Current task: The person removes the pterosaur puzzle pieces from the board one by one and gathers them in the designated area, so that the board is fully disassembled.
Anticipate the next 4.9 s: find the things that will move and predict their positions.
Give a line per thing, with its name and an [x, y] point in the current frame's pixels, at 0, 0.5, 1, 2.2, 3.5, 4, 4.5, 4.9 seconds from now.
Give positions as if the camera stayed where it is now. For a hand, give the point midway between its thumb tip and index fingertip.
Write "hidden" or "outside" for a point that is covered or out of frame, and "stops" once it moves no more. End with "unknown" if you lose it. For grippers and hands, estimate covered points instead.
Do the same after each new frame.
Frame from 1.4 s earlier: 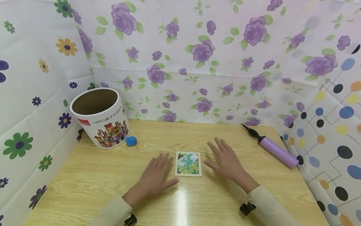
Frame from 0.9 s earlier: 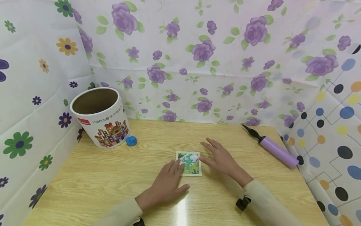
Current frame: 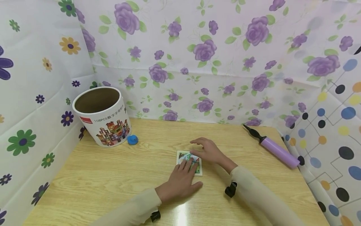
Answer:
puzzle piece with dark brown corner: [182, 155] [182, 155] [182, 155] [183, 154] [196, 151] [206, 152] [209, 154] [209, 155]
right hand: [188, 146] [184, 149] [179, 153] [179, 154] [194, 146] [204, 146] [206, 148] [206, 150]

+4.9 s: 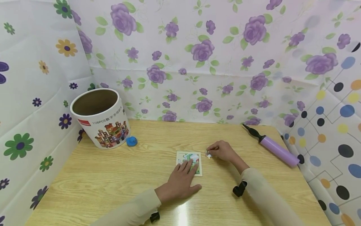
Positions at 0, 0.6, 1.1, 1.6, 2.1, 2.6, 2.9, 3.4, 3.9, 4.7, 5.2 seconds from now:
puzzle piece with teal and white pattern: [188, 156] [188, 156] [188, 156] [188, 156] [188, 156] [187, 156] [187, 157] [188, 156] [188, 156] [191, 153] [206, 152]
right hand: [205, 150] [204, 149] [198, 148] [188, 151] [182, 153] [182, 155] [182, 155] [184, 152] [184, 151] [189, 149] [203, 148]

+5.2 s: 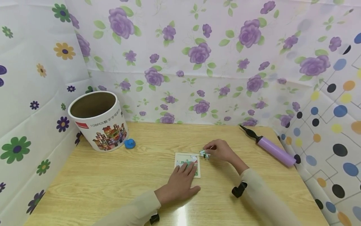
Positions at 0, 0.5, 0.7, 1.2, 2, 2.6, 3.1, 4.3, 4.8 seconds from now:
puzzle piece with teal and white pattern: [204, 153] [215, 154] stops
right hand: [202, 149] [212, 149] [213, 150] [212, 151] [208, 148] [195, 151] [191, 153] [190, 155] [190, 156]

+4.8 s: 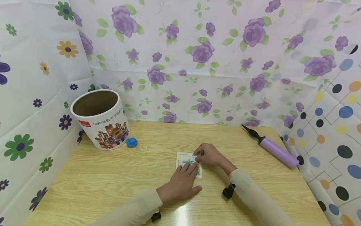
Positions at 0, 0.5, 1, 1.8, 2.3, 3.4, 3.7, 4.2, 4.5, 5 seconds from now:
pale blue-white puzzle piece: [195, 158] [195, 157] [202, 156] [223, 156] [228, 156] stops
right hand: [192, 156] [194, 153] [200, 152] [220, 151] [225, 151] [223, 149] [216, 146] [201, 148] [194, 150] [183, 154]

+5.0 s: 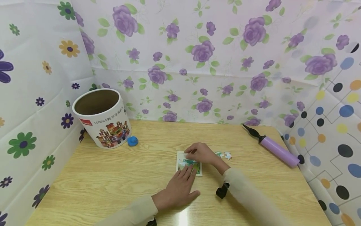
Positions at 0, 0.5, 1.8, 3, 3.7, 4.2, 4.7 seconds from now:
white puzzle piece with green edge: [182, 163] [182, 163] [183, 163] [207, 158] [210, 163] stops
right hand: [183, 153] [179, 157] [178, 158] [203, 153] [205, 158] stops

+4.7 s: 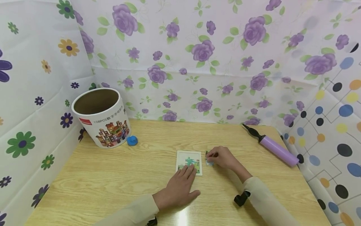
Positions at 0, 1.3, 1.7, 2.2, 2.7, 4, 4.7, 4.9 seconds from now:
teal pterosaur body puzzle piece: [190, 161] [190, 161] [190, 161] [190, 163] [190, 163] [213, 160] [219, 164] [220, 164]
right hand: [204, 157] [187, 156] [186, 157] [186, 157] [186, 156] [212, 153] [217, 157] [216, 157]

